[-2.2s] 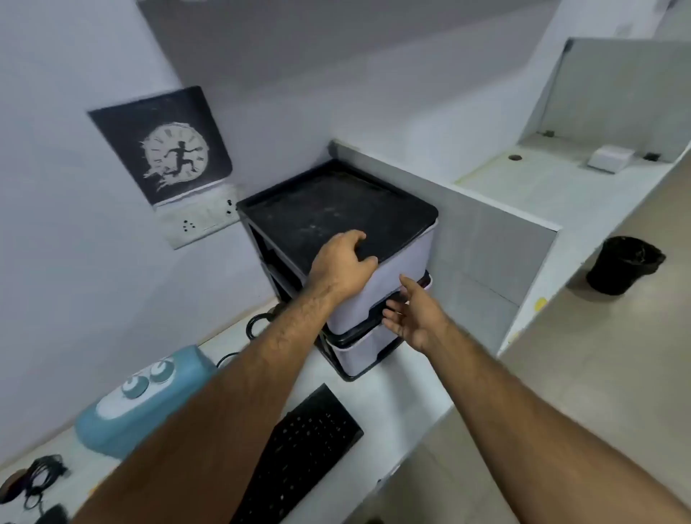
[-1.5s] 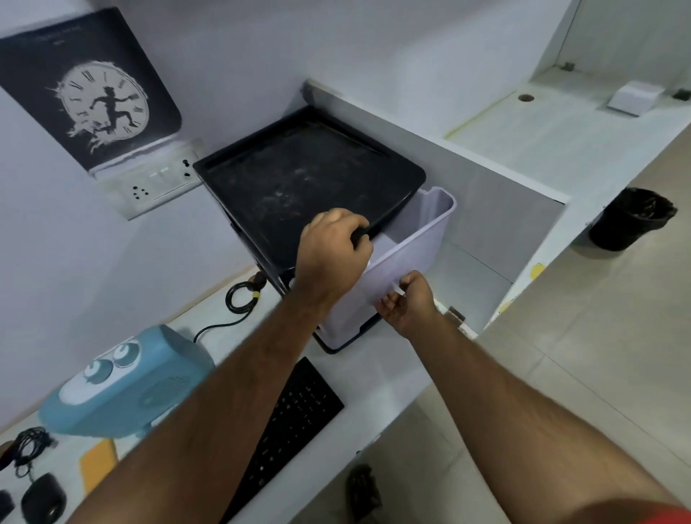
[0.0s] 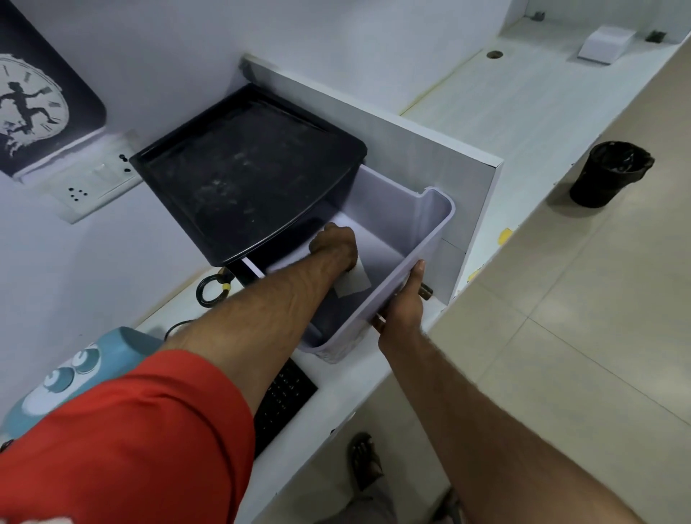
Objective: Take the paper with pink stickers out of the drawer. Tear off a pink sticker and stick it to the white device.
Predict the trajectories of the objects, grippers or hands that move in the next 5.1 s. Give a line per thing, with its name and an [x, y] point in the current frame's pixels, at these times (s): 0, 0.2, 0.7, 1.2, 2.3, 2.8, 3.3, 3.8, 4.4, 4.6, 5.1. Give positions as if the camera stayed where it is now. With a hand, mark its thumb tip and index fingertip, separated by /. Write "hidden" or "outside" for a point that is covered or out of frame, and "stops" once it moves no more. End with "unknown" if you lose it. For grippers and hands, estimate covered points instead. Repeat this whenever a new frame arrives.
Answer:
lavender plastic drawer: [373, 265] [374, 266] [364, 274] [291, 250] [240, 337] [240, 337] [240, 337] hidden hidden hidden hidden
white paper sheet with pink stickers: [352, 278] [355, 278] [337, 248] [217, 226] outside outside outside outside outside outside outside
left hand: [344, 264]/[339, 240] [342, 250]/[340, 234] [308, 238]/[311, 235] [197, 228]/[197, 224] outside outside outside outside outside outside outside
right hand: [417, 265]/[390, 278] [418, 263]/[389, 275] [367, 278]/[374, 287] [296, 255]/[304, 244] outside outside outside outside outside outside outside

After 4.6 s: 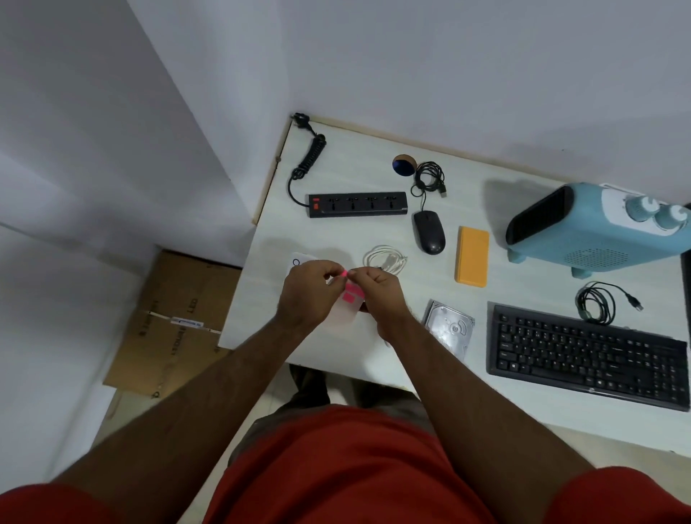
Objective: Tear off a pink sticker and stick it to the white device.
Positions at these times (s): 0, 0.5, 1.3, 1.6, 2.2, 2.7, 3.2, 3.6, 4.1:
white paper sheet with pink stickers: [349, 299] [360, 297] [361, 295] [359, 291] stops
left hand: [343, 271]/[341, 266] [354, 265]/[348, 264] [353, 267]/[343, 257] [346, 263]/[343, 259] [344, 257]/[343, 251] [355, 255]/[346, 252] [361, 253]/[351, 253] [358, 257]/[347, 253] [357, 258]/[347, 261]
right hand: [352, 276]/[343, 281] [363, 272]/[356, 275] [362, 264]/[358, 273] [358, 263]/[355, 268] [360, 263]/[354, 264] [360, 258]/[352, 261] [361, 256]/[354, 261] [359, 262]/[356, 266] [358, 262]/[357, 266]

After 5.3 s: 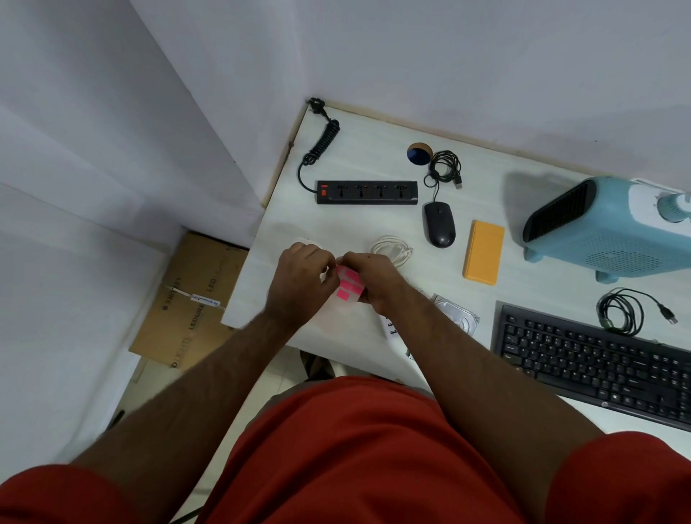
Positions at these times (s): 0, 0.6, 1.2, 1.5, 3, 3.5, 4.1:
white paper sheet with pink stickers: [349, 286] [346, 292] [329, 302] [319, 314] [313, 307] [314, 309] [310, 316]
small pink sticker: hidden [335, 275] [313, 271] [297, 272] [303, 261] stops
left hand: [336, 270]/[329, 270] [334, 280]/[326, 278] [311, 271]/[305, 274] [295, 272]/[291, 274] [309, 265]/[301, 243] stops
right hand: [338, 263]/[338, 268] [335, 269]/[334, 274] [339, 269]/[337, 275] [326, 277]/[325, 285] [326, 276]/[322, 281] [328, 278]/[325, 283] [325, 286]/[321, 291]

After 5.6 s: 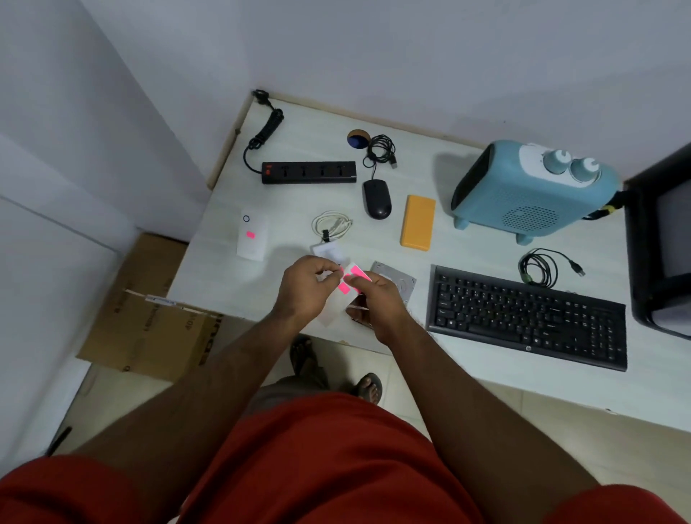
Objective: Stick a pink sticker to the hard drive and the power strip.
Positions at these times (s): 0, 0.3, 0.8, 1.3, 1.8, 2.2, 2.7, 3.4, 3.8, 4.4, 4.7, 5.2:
white paper sheet with pink stickers: [343, 291] [333, 271] [348, 263] [370, 259] [370, 263] [370, 266] [379, 283] [427, 313] [436, 317] [438, 316] [435, 318] [416, 307]
small pink sticker: hidden hidden hidden hidden [363, 250] hidden hidden hidden hidden [381, 304] [383, 305] hidden
left hand: [340, 271]/[338, 267] [336, 263]/[337, 262] [348, 257]/[350, 261] [365, 250]/[364, 251] [359, 250]/[361, 256] [354, 251]/[355, 259] [341, 267]/[344, 273] [377, 297]/[376, 302] [384, 309]/[381, 315] [387, 327]/[377, 310] [383, 329]/[376, 310] [373, 294]/[378, 290]
right hand: [346, 279]/[343, 280] [342, 267]/[339, 271] [358, 260]/[353, 263] [372, 254]/[367, 256] [374, 259]/[369, 259] [377, 263]/[373, 263] [379, 279]/[377, 282] [415, 303]/[412, 309] [423, 308]/[421, 310] [420, 305]/[420, 306] [419, 307]/[418, 308] [405, 298]/[404, 297]

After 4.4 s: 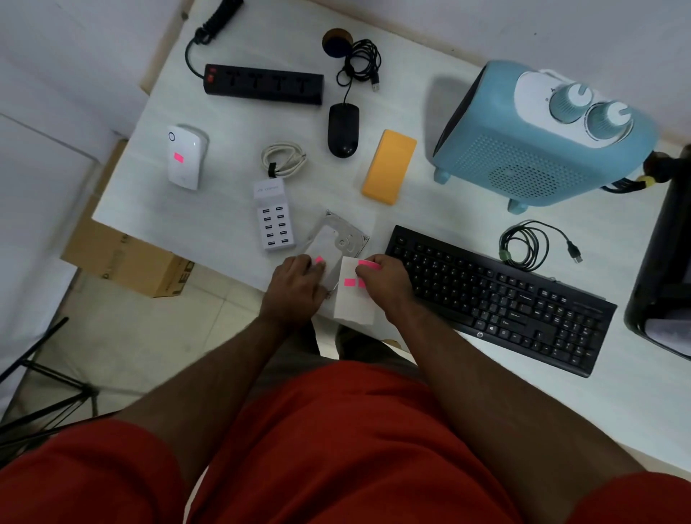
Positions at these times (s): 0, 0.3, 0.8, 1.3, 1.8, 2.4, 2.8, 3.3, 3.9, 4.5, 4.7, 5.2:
white paper sheet with pink stickers: [355, 291] [350, 292] [328, 276] [300, 244] [275, 231] [298, 241] [320, 243] [299, 237] [300, 227] stops
small pink sticker: hidden hidden hidden hidden hidden hidden hidden hidden hidden hidden [215, 139] [226, 150]
white USB power strip with cable: [273, 214] [273, 214] [273, 214] [273, 214] [273, 214] [273, 214] [273, 214] [273, 214] [270, 198] [249, 168] [247, 147] [255, 139]
left hand: [319, 287]/[314, 265] [314, 289]/[313, 265] [300, 250]/[311, 245] [298, 234]/[299, 226] [278, 216]/[284, 216] [284, 227]/[285, 236] [297, 226]/[299, 232] [285, 209]/[289, 216] [223, 193]/[227, 200] [213, 145]/[216, 148] [211, 146]/[209, 149] [227, 164]/[226, 162]
right hand: [359, 269]/[357, 270] [355, 271]/[353, 273] [340, 259]/[336, 258] [307, 243]/[310, 233] [290, 231]/[292, 221] [310, 244]/[314, 234] [330, 246]/[337, 235] [306, 218]/[323, 204] [252, 205]/[288, 173] [265, 147]/[229, 137] [261, 124]/[226, 116] [271, 122]/[247, 114]

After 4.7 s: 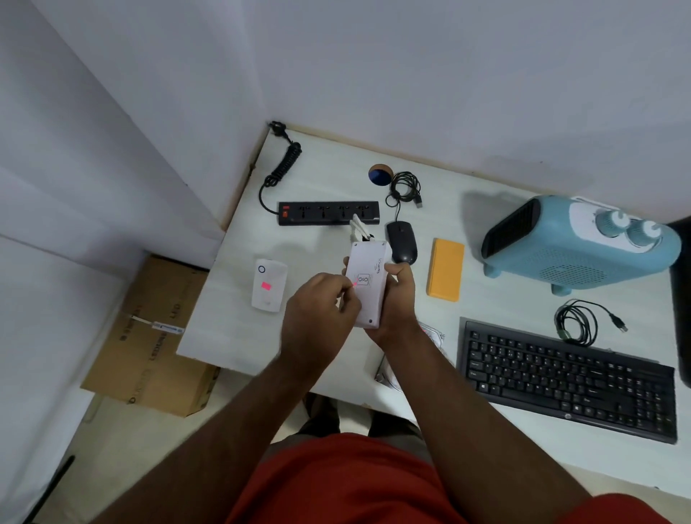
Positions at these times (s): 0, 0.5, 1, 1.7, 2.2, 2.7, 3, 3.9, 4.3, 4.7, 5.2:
white paper sheet with pink stickers: [408, 342] [408, 342] [408, 342] [408, 342] [408, 342] [404, 348] [413, 351] [386, 304] [389, 291] [408, 295] [435, 300]
white USB power strip with cable: [367, 283] [369, 274] [367, 280] [341, 303] [330, 319] [334, 326] stops
left hand: [352, 292]/[346, 294] [366, 305]/[357, 301] [346, 321]/[351, 291] [334, 322]/[334, 299] [320, 333]/[321, 315] [397, 344]/[384, 328] [403, 340]/[392, 331] [374, 287]/[373, 275] [381, 289]/[380, 284] [399, 296]/[395, 299] [413, 303]/[409, 309]
right hand: [382, 266]/[346, 260] [386, 261]/[355, 254] [384, 264]/[354, 255] [328, 291]/[358, 273] [337, 321]/[343, 302] [409, 350]/[415, 338] [418, 355]/[434, 339] [389, 298]/[389, 307] [385, 297]/[381, 300] [398, 302]/[391, 303] [421, 310]/[412, 313]

